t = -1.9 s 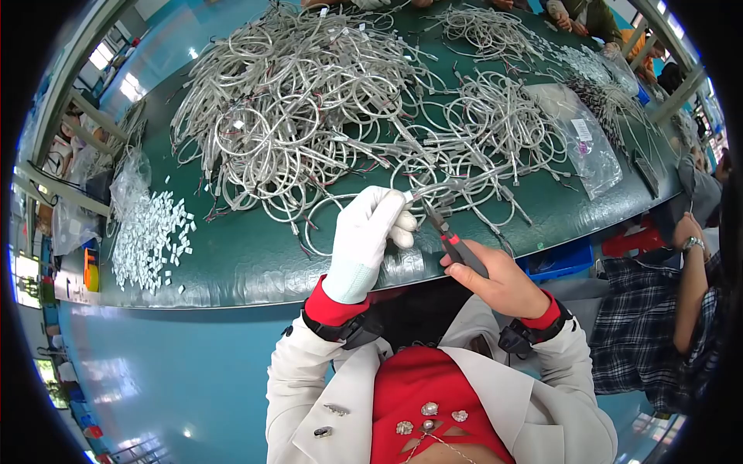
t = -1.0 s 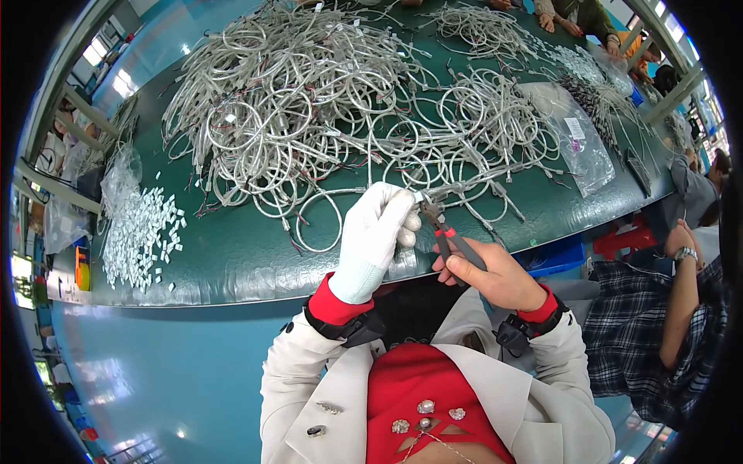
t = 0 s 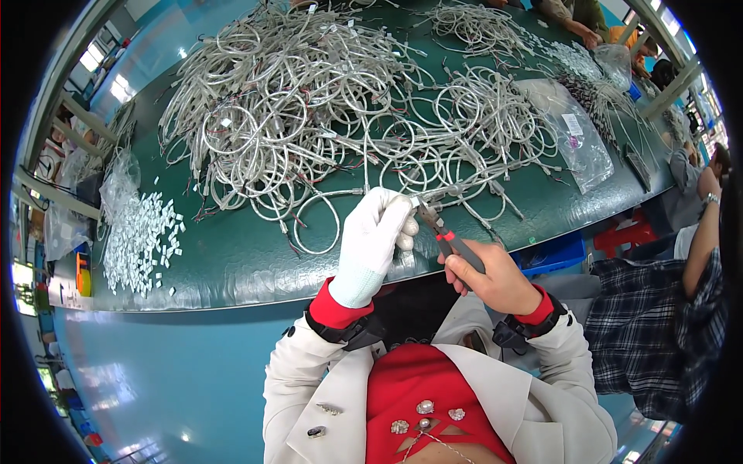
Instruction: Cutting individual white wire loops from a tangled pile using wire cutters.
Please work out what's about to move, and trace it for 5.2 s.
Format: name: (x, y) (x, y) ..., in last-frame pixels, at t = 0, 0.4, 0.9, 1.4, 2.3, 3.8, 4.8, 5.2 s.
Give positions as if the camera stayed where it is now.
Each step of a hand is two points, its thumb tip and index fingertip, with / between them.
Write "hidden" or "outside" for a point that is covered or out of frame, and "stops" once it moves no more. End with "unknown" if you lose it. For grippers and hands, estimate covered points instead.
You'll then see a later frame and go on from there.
wire cutters with red and gray handles: (447, 239) (447, 239) (446, 233) (496, 117) (481, 199) (456, 212) (444, 229) (446, 230)
looped white cable with connector: (457, 189) (458, 191) (455, 195) (476, 106) hidden hidden hidden hidden
left hand: (402, 201)/(409, 209) (404, 201)/(410, 210) (401, 198)/(409, 201) (341, 233)/(347, 235) (323, 73)/(328, 78) (391, 72)/(371, 66) (357, 82)/(356, 73) (360, 81)/(356, 73)
right hand: (451, 261)/(445, 267) (448, 258)/(448, 268) (446, 251)/(446, 262) (491, 131)/(498, 117) (468, 217)/(461, 203) (450, 223)/(455, 206) (438, 243)/(446, 217) (441, 240)/(446, 216)

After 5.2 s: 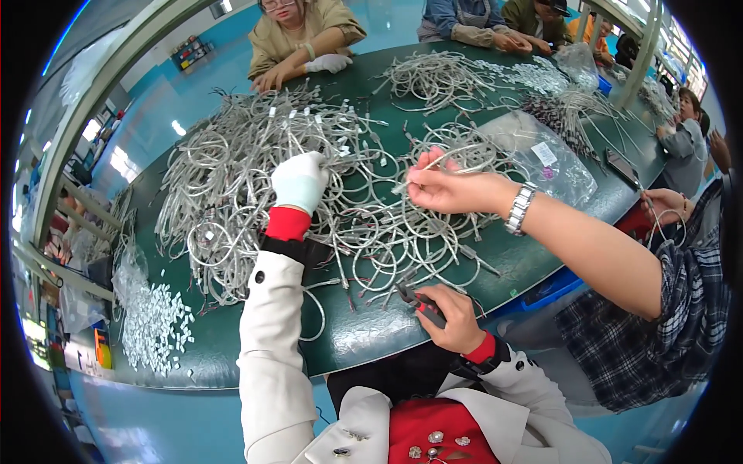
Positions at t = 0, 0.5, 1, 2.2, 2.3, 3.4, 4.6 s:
left hand: (324, 171)/(320, 163) (326, 174)/(322, 166) (323, 172)/(332, 160) (320, 172)/(337, 154) (319, 172)/(334, 154) (326, 174)/(325, 155) (341, 161)/(357, 150)
right hand: (419, 315)/(419, 294) (421, 315)/(420, 292) (420, 317)/(421, 294) (417, 315)/(421, 293) (417, 315)/(421, 292) (415, 314)/(420, 293) (425, 301)/(431, 285)

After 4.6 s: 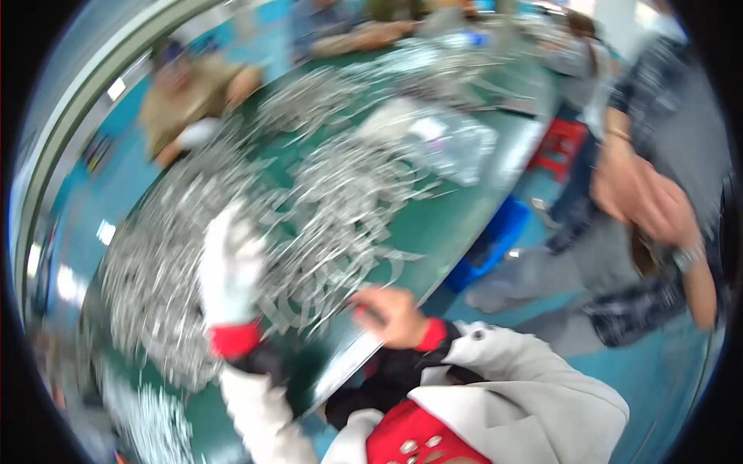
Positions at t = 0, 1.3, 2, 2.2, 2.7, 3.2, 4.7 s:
wire cutters with red and gray handles: (367, 311) (393, 263) (381, 253) (386, 256) (384, 257) (378, 270) hidden
left hand: (232, 219)/(244, 202) (288, 253)/(282, 213) (147, 430)/(139, 421) (170, 445)/(150, 441) (177, 421)/(154, 425) (188, 407)/(171, 397) (171, 423)/(158, 436)
right hand: (361, 313)/(359, 297) (382, 278)/(377, 270) (376, 271)/(368, 261) (378, 270)/(370, 260) (377, 270)/(371, 258) (371, 283)/(371, 252) (367, 278)/(366, 251)

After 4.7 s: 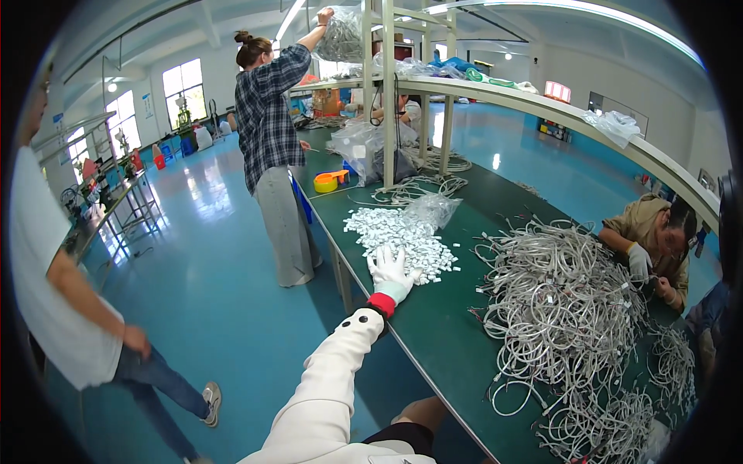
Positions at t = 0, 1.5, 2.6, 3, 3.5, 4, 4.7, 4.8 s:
left hand: (419, 270)/(401, 249) (417, 267)/(400, 253) (412, 265)/(396, 253) (411, 263)/(394, 250) (403, 258)/(386, 249) (347, 243)/(344, 244) (411, 261)/(389, 251) (410, 258)/(389, 249)

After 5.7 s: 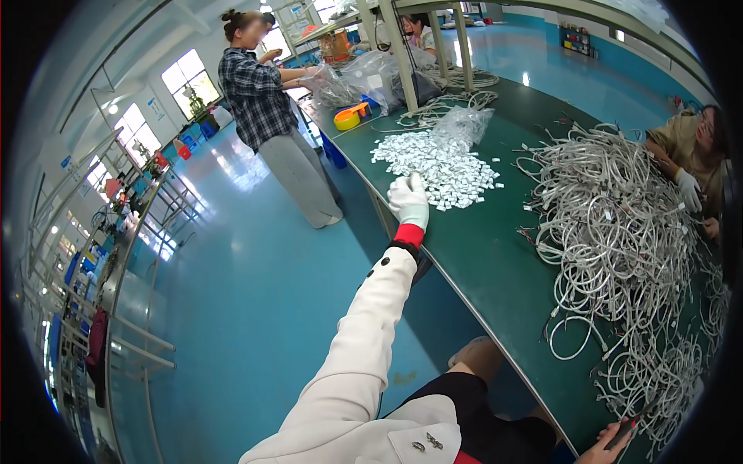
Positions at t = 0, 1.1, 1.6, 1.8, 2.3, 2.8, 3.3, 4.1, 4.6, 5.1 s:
wire cutters with red and gray handles: (626, 427) (624, 431) (625, 423) (623, 429) (624, 427) (624, 426) (618, 436) (613, 421) stops
left hand: (419, 174)/(408, 180) (417, 173)/(434, 185) (447, 186)/(459, 198) (469, 203)/(473, 210) (463, 195)/(467, 204) (455, 190)/(463, 201) (454, 191)/(463, 202) (499, 200)/(499, 200) (647, 257)/(647, 246) (664, 201)/(662, 195)
right hand: (620, 421)/(635, 415) (615, 430)/(625, 420) (614, 429)/(625, 421) (617, 423)/(630, 418) (617, 426)/(628, 420) (617, 427)/(628, 419) (613, 429)/(623, 423) (608, 422)/(618, 419) (602, 422)/(616, 419) (602, 425)/(616, 420)

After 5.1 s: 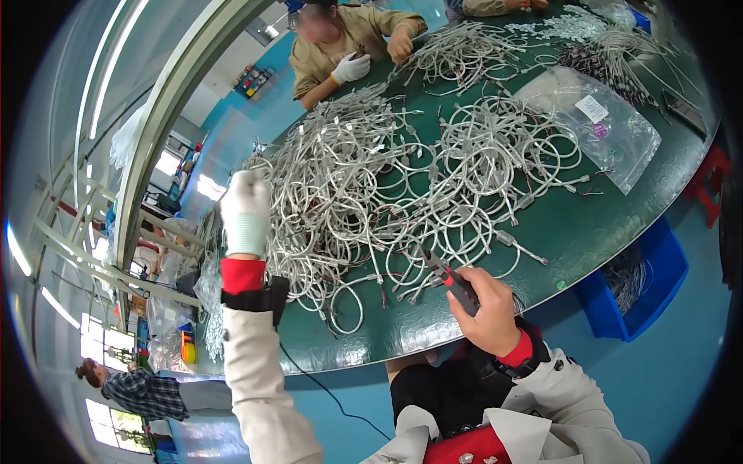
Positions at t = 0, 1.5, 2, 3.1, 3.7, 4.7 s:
wire cutters with red and gray handles: (452, 282) (387, 210) (387, 223) (384, 227) stops
looped white cable with connector: hidden (340, 229) (358, 236) (366, 237) (366, 239) (340, 222)
left hand: (259, 180)/(258, 178) (330, 240)/(338, 230) (352, 249)/(359, 250) (356, 255)/(362, 259) (353, 257)/(361, 260) (328, 237)/(343, 243)
right hand: (453, 298)/(459, 277) (389, 233)/(388, 231) (390, 245)/(390, 241) (388, 248)/(389, 242) (382, 251)/(383, 243) (386, 249)/(391, 247)

